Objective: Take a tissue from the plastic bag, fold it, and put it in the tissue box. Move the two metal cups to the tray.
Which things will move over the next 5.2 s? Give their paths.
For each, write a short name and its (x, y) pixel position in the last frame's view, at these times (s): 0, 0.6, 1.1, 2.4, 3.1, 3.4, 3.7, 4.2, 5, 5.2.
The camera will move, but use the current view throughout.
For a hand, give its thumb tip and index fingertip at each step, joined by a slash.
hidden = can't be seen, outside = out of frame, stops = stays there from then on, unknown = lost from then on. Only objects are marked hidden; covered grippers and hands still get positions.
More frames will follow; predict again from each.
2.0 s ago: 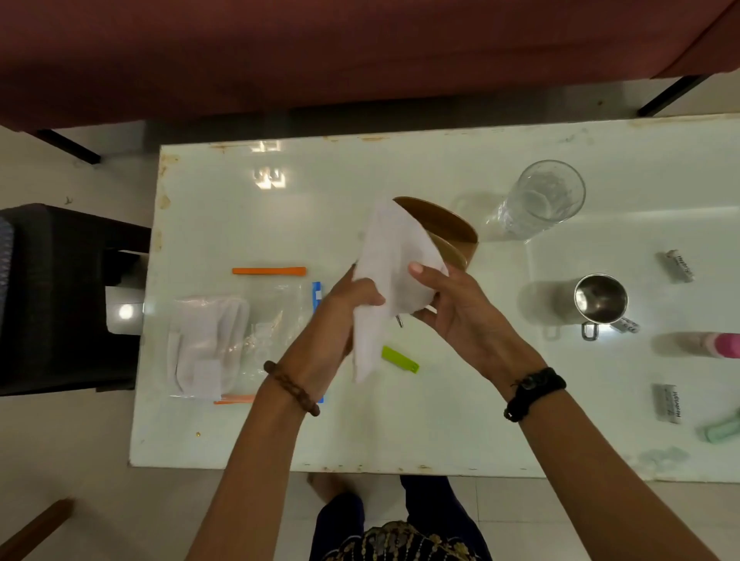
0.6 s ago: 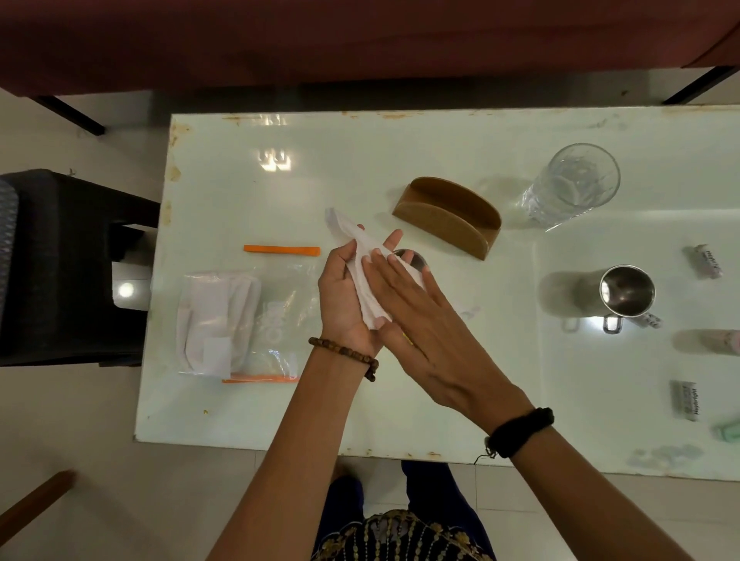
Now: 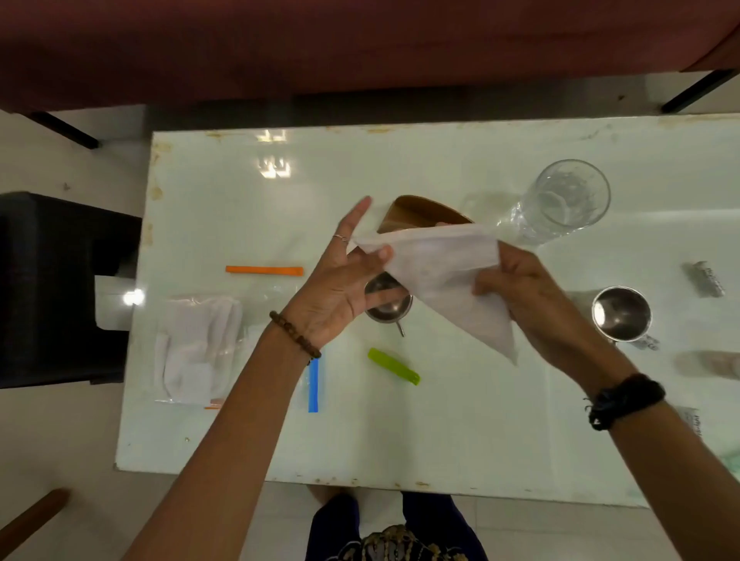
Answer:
white tissue: (451, 275) (447, 207) (433, 223) (459, 219) (456, 226) stops
brown wooden tissue holder: (419, 215) (419, 215) (419, 215) (455, 210) (449, 213) (446, 224) stops
small steel cup: (388, 301) (388, 301) (388, 301) (388, 301) (388, 301) (388, 301) (388, 301) (388, 301) (257, 313) (43, 287)
small steel cup: (620, 313) (620, 313) (620, 313) (620, 313) (620, 313) (620, 313) (620, 313) (620, 313) (380, 306) (193, 274)
left hand: (398, 248)/(383, 203) (398, 194)/(393, 186) (373, 217)/(374, 203) (435, 185)/(453, 185) (447, 199)/(439, 189) (385, 288)/(393, 279) (396, 344)/(380, 333) (391, 317)/(410, 317) (257, 335)/(286, 363) (52, 307)/(79, 345)
right hand: (472, 286)/(435, 242) (477, 207)/(479, 162) (465, 231)/(483, 183) (493, 241)/(473, 217) (482, 246)/(474, 221) (486, 292)/(482, 271) (520, 364)/(510, 355) (601, 348)/(602, 346) (383, 337)/(383, 351) (192, 294)/(213, 312)

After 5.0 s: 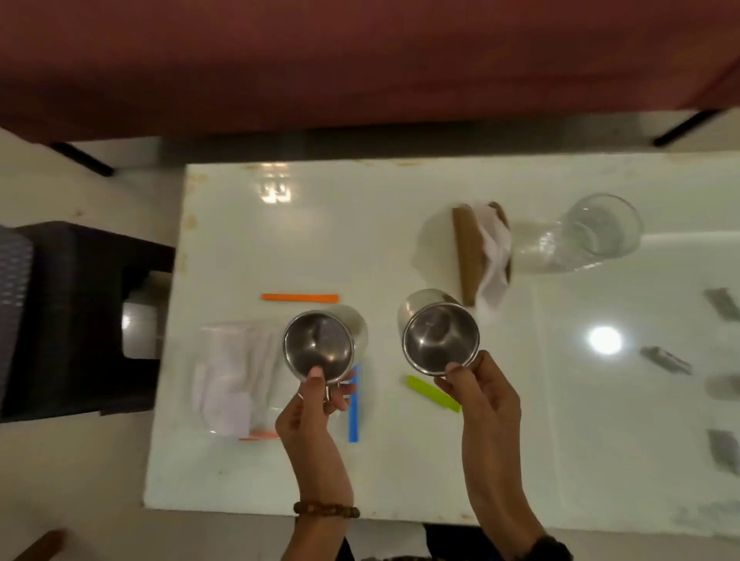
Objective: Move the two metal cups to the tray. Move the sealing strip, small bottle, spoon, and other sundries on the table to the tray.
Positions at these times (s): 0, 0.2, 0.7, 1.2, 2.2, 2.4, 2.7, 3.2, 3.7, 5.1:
small steel cup: (320, 345) (112, 321) outside outside outside stops
small steel cup: (439, 337) (261, 307) outside outside outside stops
clear zip bag of tissues with blue seal: (257, 379) (257, 379) (257, 379) (257, 379) (257, 379) (257, 379) (257, 379) (278, 379) (208, 346) outside
left hand: (317, 366)/(352, 395) (125, 340)/(155, 379) outside outside (43, 306)/(22, 275) (231, 370)/(236, 329) (314, 394)/(329, 359) (316, 306)/(326, 292) (193, 247)/(193, 250) outside
right hand: (449, 367)/(443, 382) (267, 327)/(280, 344) outside outside (60, 300)/(42, 294) (278, 356)/(254, 343) (364, 355)/(357, 351) (323, 318)/(323, 321) (270, 360)/(274, 364) outside

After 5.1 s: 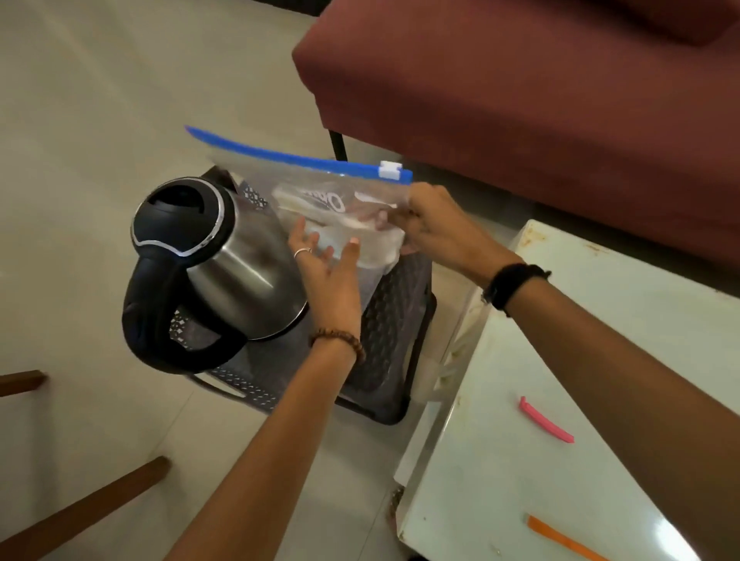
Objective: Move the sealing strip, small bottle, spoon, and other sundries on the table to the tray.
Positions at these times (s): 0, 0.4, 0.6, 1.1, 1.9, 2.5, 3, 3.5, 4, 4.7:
clear zip bag of tissues with blue seal: (318, 208) (277, 184) (297, 176) (307, 202) stops
orange sealing clip: (621, 404) (621, 404) (621, 404) (621, 404) (608, 400) (322, 290) (329, 308) stops
orange sealing clip: (567, 540) (567, 540) (567, 540) (567, 540) (582, 542) (384, 315) hidden hidden hidden (332, 364)
pink sealing clip: (546, 421) (546, 421) (546, 421) (546, 421) (546, 421) (546, 421) (546, 421) (546, 421) (609, 472) (320, 310)
lime green sealing clip: outside outside outside outside outside outside outside outside outside (335, 328)
left hand: (357, 238)/(306, 212) (328, 225)/(281, 188) (339, 237)/(305, 202) (563, 417)/(578, 411) (605, 418)/(617, 399) (324, 324)/(324, 308) (389, 354)/(394, 342) (547, 451)/(608, 430) (612, 470)/(605, 464) (327, 312)/(322, 300)
right hand: (389, 215)/(359, 205) (321, 209)/(300, 202) (335, 217)/(341, 187) (614, 439)/(611, 426) outside (383, 338)/(395, 320) (400, 358)/(392, 346) outside/(715, 551) outside (339, 300)/(351, 294)

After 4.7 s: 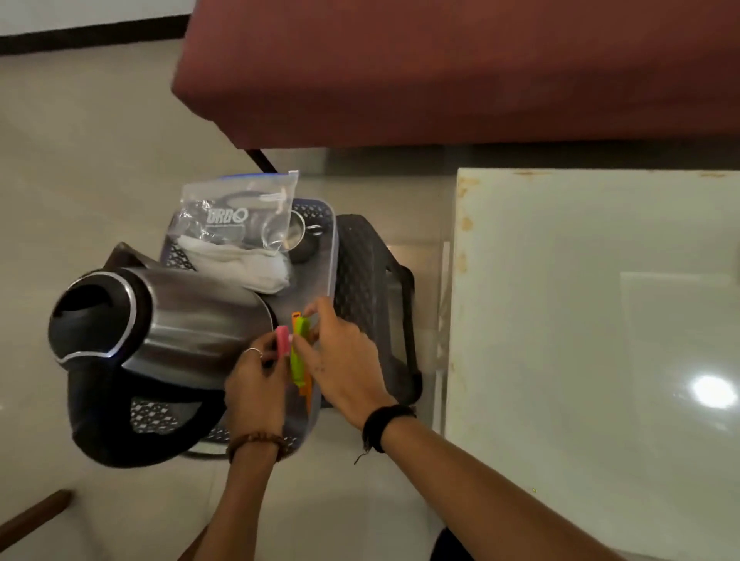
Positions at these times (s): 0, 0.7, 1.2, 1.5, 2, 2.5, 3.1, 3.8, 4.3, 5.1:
pink sealing clip: (282, 341) hidden hidden hidden hidden (309, 347) stops
lime green sealing clip: (297, 356) hidden hidden hidden hidden (285, 324) stops
small white battery: outside outside outside outside outside (314, 341) (275, 380) stops
small white battery: outside outside outside outside outside (356, 335) hidden hidden hidden hidden
left hand: (289, 340)/(281, 330) outside outside outside outside (325, 344)/(313, 333) (328, 347)/(330, 339) outside outside outside
right hand: (289, 329)/(300, 317) outside outside outside outside (341, 341)/(347, 330) (329, 329)/(330, 331) outside outside outside

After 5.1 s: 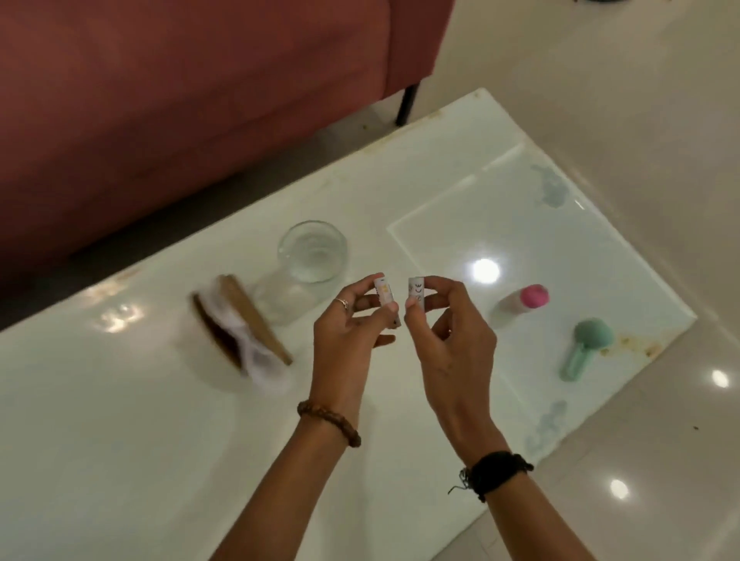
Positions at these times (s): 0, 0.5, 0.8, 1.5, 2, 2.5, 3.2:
small white battery: (386, 298) outside outside hidden hidden hidden hidden
small white battery: (416, 294) outside outside hidden hidden hidden hidden
small bottle with pink cap: (531, 298) (531, 298) (531, 298) (531, 298) (531, 298) (541, 308) (324, 411)
mint green scoop spoon: (587, 344) (587, 344) (587, 344) (587, 344) (587, 344) (600, 337) (379, 387)
left hand: (395, 302)/(387, 272) outside outside outside (444, 396)/(453, 381) (545, 305)/(559, 294) (353, 415)/(329, 394)
right hand: (409, 295)/(412, 282) outside outside outside (461, 378)/(460, 382) (582, 345)/(596, 350) (371, 424)/(371, 434)

